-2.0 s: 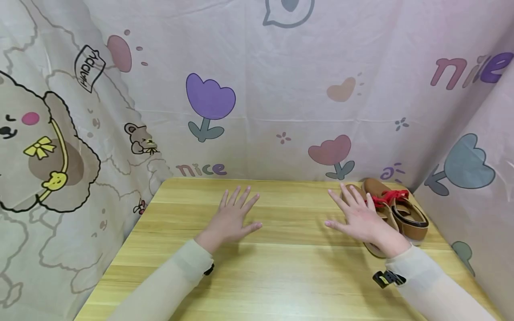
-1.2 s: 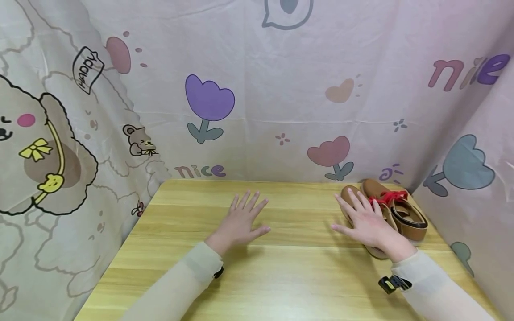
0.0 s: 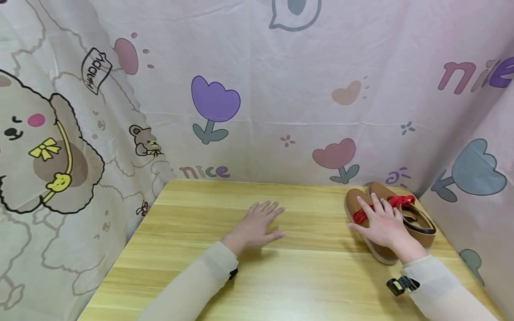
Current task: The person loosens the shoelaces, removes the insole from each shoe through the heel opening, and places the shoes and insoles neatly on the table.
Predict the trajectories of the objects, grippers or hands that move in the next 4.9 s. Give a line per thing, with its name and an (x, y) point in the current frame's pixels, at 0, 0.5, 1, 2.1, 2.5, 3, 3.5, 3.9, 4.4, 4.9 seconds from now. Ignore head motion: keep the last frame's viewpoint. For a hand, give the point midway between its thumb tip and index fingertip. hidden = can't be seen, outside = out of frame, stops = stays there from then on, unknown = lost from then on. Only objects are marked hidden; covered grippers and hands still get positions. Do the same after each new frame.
brown shoe with red laces: (369, 226) (369, 226) (369, 226) (368, 227) (367, 227) (364, 231) (359, 233) (352, 236) (348, 238) (344, 240)
red shoelace: (361, 216) (361, 216) (361, 216) (362, 214) (361, 214) (359, 219) (353, 222) (347, 225) (343, 228) (338, 232)
left hand: (280, 222) (283, 223) (286, 222) (292, 220) (293, 219) (299, 214) (302, 210) (308, 208) (312, 207) (315, 209)
right hand: (350, 212) (357, 209) (363, 208) (363, 218) (364, 218) (361, 220) (356, 225) (349, 228) (344, 231) (338, 233)

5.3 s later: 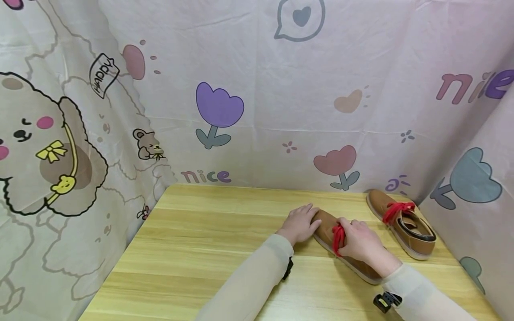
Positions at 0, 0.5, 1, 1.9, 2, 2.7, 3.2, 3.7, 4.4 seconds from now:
brown shoe with red laces: (345, 244) (343, 246) (336, 245) (324, 243) (322, 243) (310, 242) (307, 241) stops
red shoelace: (338, 237) (336, 238) (330, 238) (318, 238) (317, 238) (303, 237) (299, 236) stops
right hand: (335, 239) (332, 241) (326, 240) (313, 239) (311, 239) (297, 239) (293, 238) (289, 239) (302, 236)

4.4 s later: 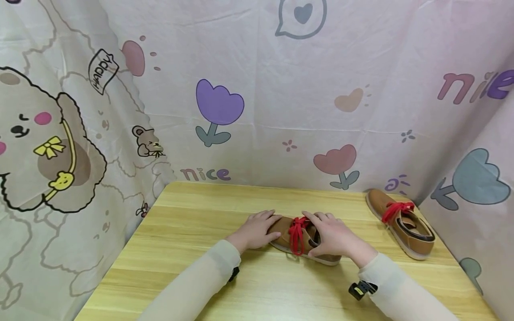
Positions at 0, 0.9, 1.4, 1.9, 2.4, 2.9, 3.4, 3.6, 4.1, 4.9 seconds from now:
brown shoe with red laces: (303, 239) (301, 238) (296, 240) (292, 240) stops
red shoelace: (297, 233) (295, 232) (291, 233) (287, 233) (283, 234) stops
left hand: (277, 226) (274, 229) (268, 232) (265, 233) stops
right hand: (301, 235) (308, 237) (303, 238) (298, 238) (295, 238) (295, 238) (296, 236) (295, 232) (286, 222) (275, 220)

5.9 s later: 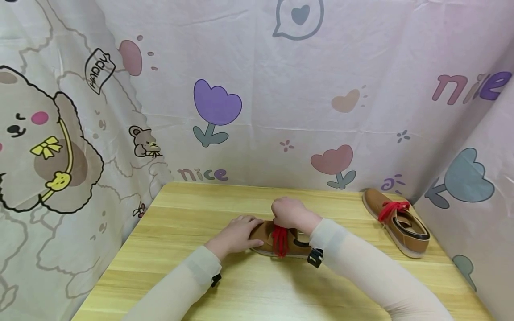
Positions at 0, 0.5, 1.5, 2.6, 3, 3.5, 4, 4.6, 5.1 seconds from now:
red shoelace: (280, 235) (283, 227) (286, 224) (285, 225) (285, 225) (285, 225) (285, 225) (286, 223) (288, 221)
right hand: (274, 221) (283, 204) (310, 189) (306, 203) (297, 207) (290, 210) (283, 214) (288, 211) (298, 194)

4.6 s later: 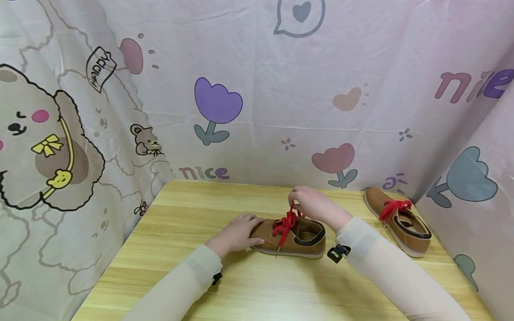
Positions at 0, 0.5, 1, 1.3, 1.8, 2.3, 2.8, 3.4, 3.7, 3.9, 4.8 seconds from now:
right hand: (288, 210) (298, 193) (305, 185) (308, 181) (309, 184) (304, 194) (297, 203) (290, 217) (287, 223) stops

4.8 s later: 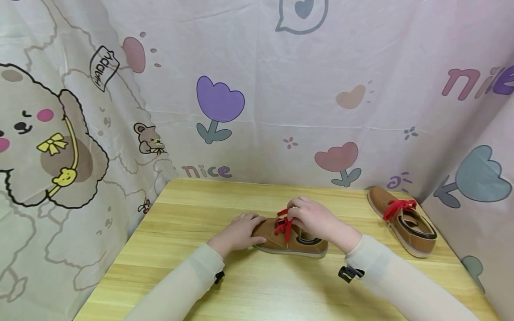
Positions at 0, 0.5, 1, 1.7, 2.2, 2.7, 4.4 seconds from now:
red shoelace: (284, 223) (287, 222) (295, 217) (300, 213) (303, 210) (307, 210) (296, 218)
right hand: (286, 225) (292, 220) (302, 206) (324, 184) (341, 170) (358, 162) (319, 201)

